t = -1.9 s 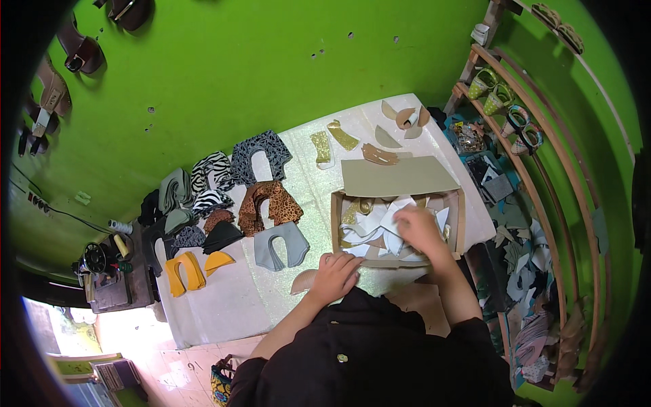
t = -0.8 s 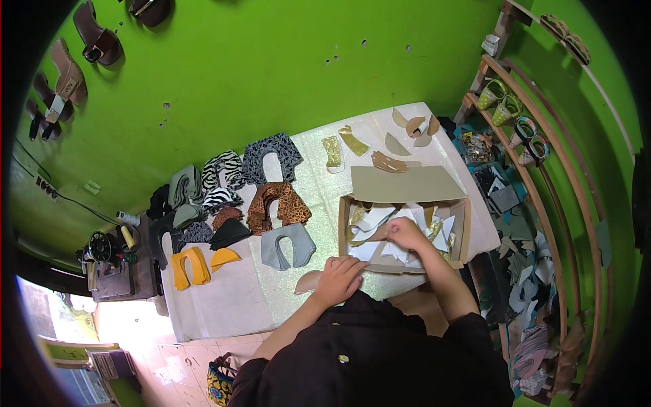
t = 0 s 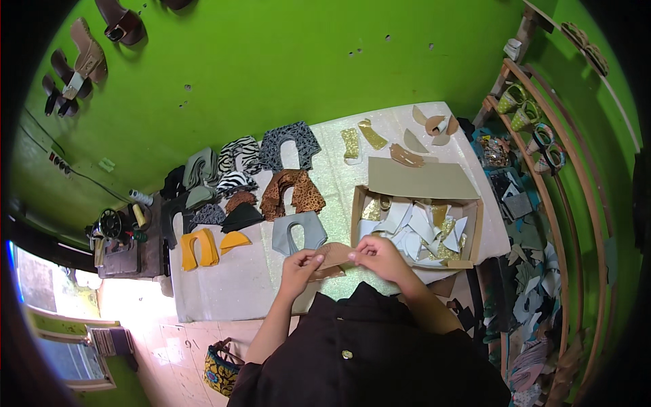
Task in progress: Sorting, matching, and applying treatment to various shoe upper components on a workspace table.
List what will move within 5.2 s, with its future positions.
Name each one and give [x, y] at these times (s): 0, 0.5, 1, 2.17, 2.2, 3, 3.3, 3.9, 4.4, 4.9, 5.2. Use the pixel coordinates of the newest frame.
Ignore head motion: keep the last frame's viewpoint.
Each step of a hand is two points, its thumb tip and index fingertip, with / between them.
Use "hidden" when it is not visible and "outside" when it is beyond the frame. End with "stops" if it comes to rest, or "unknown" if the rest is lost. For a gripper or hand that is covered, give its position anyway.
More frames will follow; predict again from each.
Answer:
tan half-moon piece: [334, 253] [322, 269] [315, 270] stops
left hand: [321, 258]/[321, 257] [312, 272]/[308, 272] [315, 267]/[306, 255] [363, 271]/[365, 254] [364, 272]/[366, 254] [363, 270]/[365, 253] stops
right hand: [350, 256]/[353, 257] [337, 271]/[343, 270] [358, 286]/[350, 283] [398, 234]/[397, 227] [401, 231]/[399, 221] [406, 252]/[404, 247] [423, 241]/[416, 228] [422, 249]/[420, 240] [413, 229]/[404, 211] [405, 236]/[397, 236] [434, 236]/[427, 236]

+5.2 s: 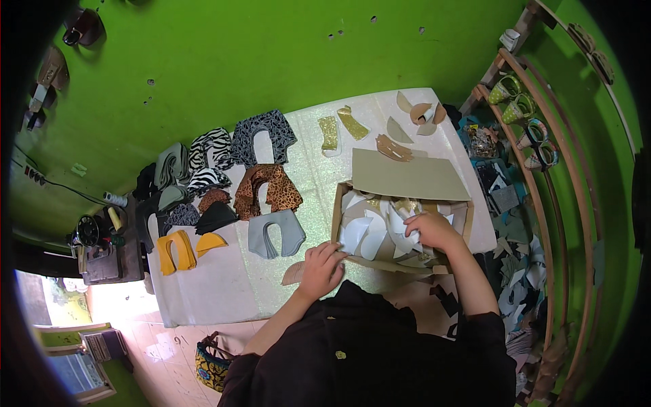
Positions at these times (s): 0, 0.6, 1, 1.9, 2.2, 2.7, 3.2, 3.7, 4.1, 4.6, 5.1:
bunch of glossy tan pieces: [393, 149] [393, 149] [387, 148] [383, 193] [351, 246] [339, 271] [342, 284] [343, 285] [340, 279] [354, 287] [365, 287]
right hand: [418, 234]/[411, 234] [384, 190]/[381, 186] [384, 161]/[391, 146] [390, 195]/[387, 192] [362, 255]/[355, 248] [345, 283]/[341, 276] [341, 296]/[342, 280] [352, 288]/[347, 275] [350, 286]/[340, 274] [388, 275]/[379, 278] [397, 279]/[390, 265]

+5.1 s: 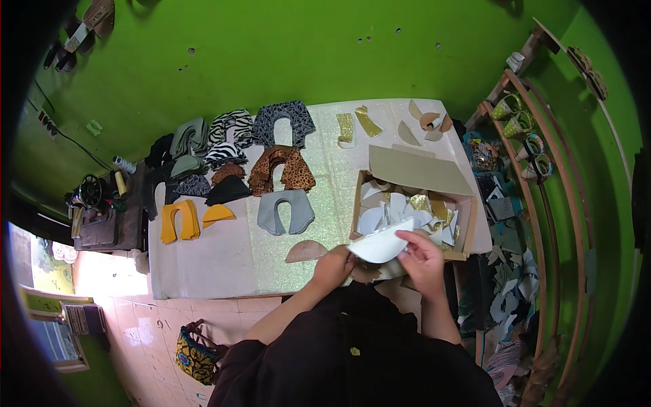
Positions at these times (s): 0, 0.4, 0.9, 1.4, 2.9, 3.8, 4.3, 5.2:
bunch of glossy tan pieces: [366, 273] [368, 271] [370, 268] [372, 265] [353, 260] hidden hidden [374, 265]
tan half-moon piece with white back: [380, 244] [320, 254] [308, 250] [307, 251] [305, 249] [305, 249] [305, 249] hidden
tan half-moon piece with white back: hidden hidden hidden hidden hidden [351, 267] [309, 260] [304, 251]
left hand: [353, 262]/[353, 253] [314, 266]/[314, 241] [297, 254]/[293, 247] [304, 262]/[298, 241] [346, 276]/[344, 272] [339, 274]/[337, 255] [304, 263]/[304, 257] [297, 253]/[288, 246]
right hand: [405, 251]/[399, 235] [341, 252]/[344, 245] [319, 249]/[325, 249] [320, 260]/[322, 239] [358, 273]/[362, 269] [359, 261]/[358, 261] [326, 256]/[329, 250] [327, 256]/[332, 255]

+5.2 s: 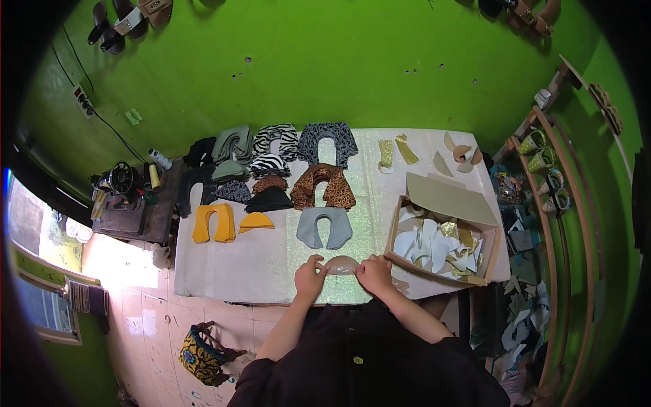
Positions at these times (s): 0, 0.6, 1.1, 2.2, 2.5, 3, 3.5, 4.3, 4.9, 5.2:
bunch of glossy tan pieces: [401, 285] [380, 278] [384, 279] hidden hidden [401, 287] [401, 287] [383, 280] [368, 266] [360, 263]
tan half-moon piece with white back: hidden hidden hidden [397, 276] [366, 274] [340, 262] [339, 264] hidden hidden [330, 259]
left hand: [329, 268]/[321, 260] [357, 279]/[353, 273] [377, 297]/[388, 287] [369, 282]/[374, 272] [355, 283]/[357, 270] [330, 264]/[326, 262] [331, 272]/[324, 263] [360, 273]/[359, 267] [360, 274]/[363, 271] [350, 273]/[357, 274]
right hand: [357, 273]/[362, 272] [377, 289]/[383, 282] [393, 280]/[396, 277] [395, 276]/[397, 274] [371, 274]/[375, 268] [355, 268]/[361, 269] [355, 270]/[363, 270] [389, 287]/[392, 286] [363, 279]/[363, 278] [356, 276]/[355, 275]

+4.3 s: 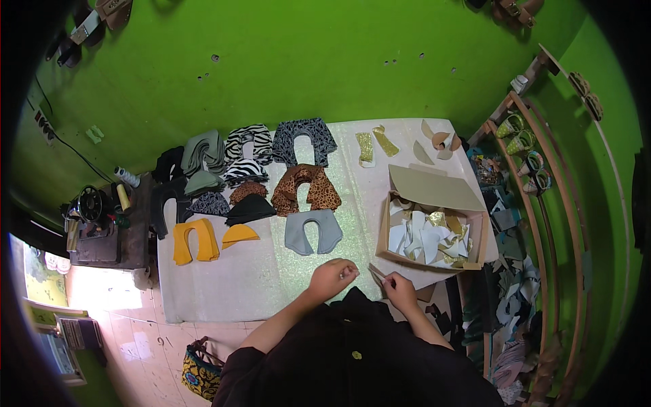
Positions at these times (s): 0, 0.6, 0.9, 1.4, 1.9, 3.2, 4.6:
bunch of glossy tan pieces: [377, 277] [365, 268] [357, 266] hidden hidden hidden hidden
tan half-moon piece with white back: hidden hidden hidden [356, 261] [353, 266] [326, 271] [335, 269]
tan half-moon piece: hidden hidden hidden [310, 252] [267, 247] [296, 261] [288, 269]
left hand: [356, 275]/[353, 268] [357, 276]/[359, 272] [348, 277]/[353, 277] [299, 250]/[304, 255] [252, 247]/[260, 249] [282, 259]/[283, 256] [275, 259]/[276, 258]
right hand: [384, 282]/[387, 281] [360, 281]/[360, 279] [354, 279]/[352, 277] [369, 260]/[370, 257] [358, 267]/[356, 260] [330, 261]/[331, 248] [382, 226]/[376, 227]

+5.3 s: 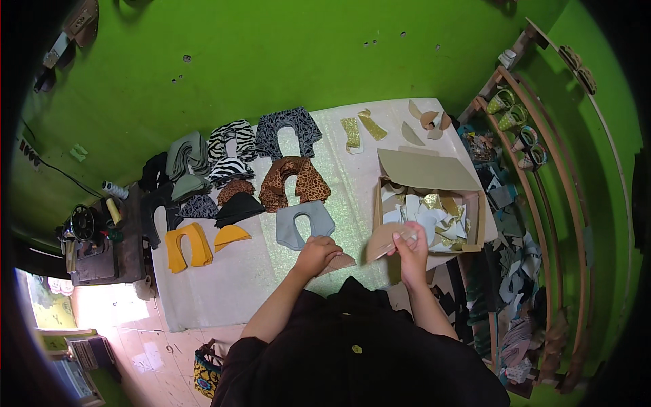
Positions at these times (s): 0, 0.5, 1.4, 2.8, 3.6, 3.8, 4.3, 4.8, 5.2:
stack of tan half-moon pieces: [341, 263] [341, 263] [332, 266] [332, 266] [327, 258] stops
tan half-moon piece: [384, 240] [332, 261] hidden hidden hidden hidden hidden hidden hidden
tan half-moon piece: [428, 118] [428, 118] [428, 118] [428, 118] [428, 118] [428, 118] [397, 128] [381, 139] [381, 139]
left hand: [339, 255]/[340, 252] [318, 266]/[309, 253] [328, 273]/[328, 261] [320, 267]/[321, 259] [394, 228]/[398, 209] [392, 229]/[395, 214] stops
right hand: [396, 233]/[404, 222] [346, 260]/[346, 254] [340, 270]/[336, 261] [342, 265]/[342, 255] [434, 138]/[442, 132] [421, 131]/[438, 119] [418, 139]/[414, 127] [427, 140]/[424, 139] [412, 145]/[412, 142]

